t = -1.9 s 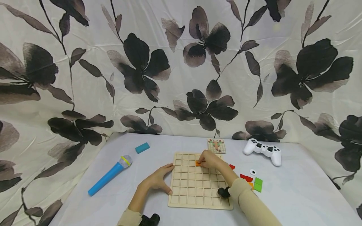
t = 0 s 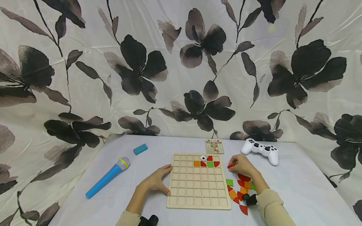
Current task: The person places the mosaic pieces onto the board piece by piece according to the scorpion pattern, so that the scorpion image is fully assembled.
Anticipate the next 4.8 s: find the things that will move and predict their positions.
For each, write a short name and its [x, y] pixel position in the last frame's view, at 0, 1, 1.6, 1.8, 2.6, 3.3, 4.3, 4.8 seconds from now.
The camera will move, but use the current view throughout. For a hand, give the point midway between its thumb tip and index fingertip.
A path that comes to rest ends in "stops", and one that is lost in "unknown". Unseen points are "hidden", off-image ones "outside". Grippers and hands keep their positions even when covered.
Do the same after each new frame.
red quarter-circle mosaic piece: [230, 166] [208, 156] [194, 158] [191, 160] [189, 164] stops
right hand: [223, 167] [203, 154] [190, 155] [187, 157] [185, 160] [184, 163] [206, 159] [234, 172]

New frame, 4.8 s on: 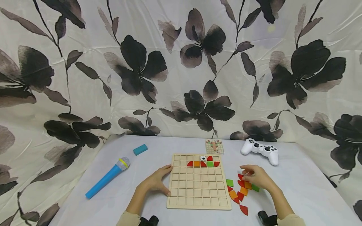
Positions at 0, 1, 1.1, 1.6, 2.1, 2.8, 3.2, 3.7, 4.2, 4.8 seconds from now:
green square mosaic piece: [256, 188] [255, 186] [255, 186] [253, 189] [239, 170] [190, 159] [183, 162] stops
right hand: [234, 172] [249, 186] [249, 186] [248, 188] [233, 169] [186, 155] [179, 158] [178, 162] [183, 161] [217, 168]

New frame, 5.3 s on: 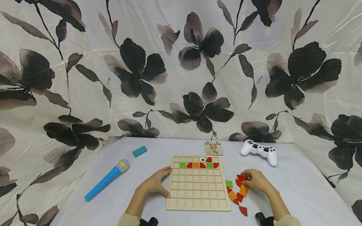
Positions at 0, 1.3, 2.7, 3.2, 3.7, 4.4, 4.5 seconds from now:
red quarter-circle mosaic piece: [240, 177] [236, 175] [199, 156] [186, 157] [176, 163] stops
right hand: [234, 178] [229, 175] [193, 152] [180, 154] [172, 160] [170, 162] [171, 163]

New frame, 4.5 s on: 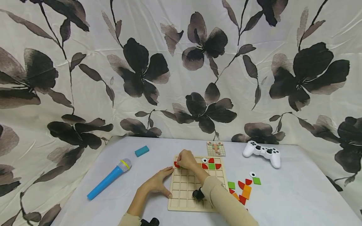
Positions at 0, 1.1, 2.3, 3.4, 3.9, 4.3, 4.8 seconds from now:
red quarter-circle mosaic piece: [241, 185] [241, 185] [241, 185] [241, 184] [241, 184] [239, 184] [231, 170]
right hand: [173, 163] [174, 164] [217, 164] [235, 183] [235, 184] [233, 183] [226, 168]

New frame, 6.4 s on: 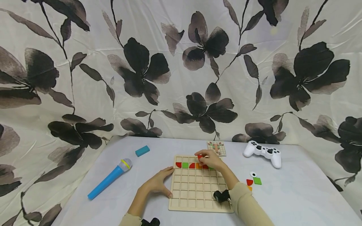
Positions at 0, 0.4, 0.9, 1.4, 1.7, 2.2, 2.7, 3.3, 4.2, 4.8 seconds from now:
red quarter-circle mosaic piece: [200, 158] [191, 157] [185, 159] stops
round white eye mosaic piece: [253, 175] [253, 175] [253, 175] [253, 175] [253, 175] [253, 175] [253, 175] [252, 175] [227, 161] [198, 157]
right hand: [192, 156] [186, 154] [179, 157] [179, 159] [181, 159] [203, 162] [239, 170] [245, 175] [222, 158] [193, 154]

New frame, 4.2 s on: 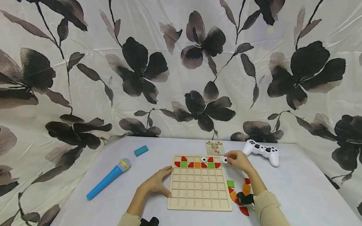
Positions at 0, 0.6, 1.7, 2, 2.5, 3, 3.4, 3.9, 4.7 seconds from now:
round white eye mosaic piece: [225, 159] [196, 156] [189, 156] stops
right hand: [220, 157] [192, 153] [183, 154] [184, 155] [201, 157] [236, 168] [245, 176] [247, 179] [245, 177]

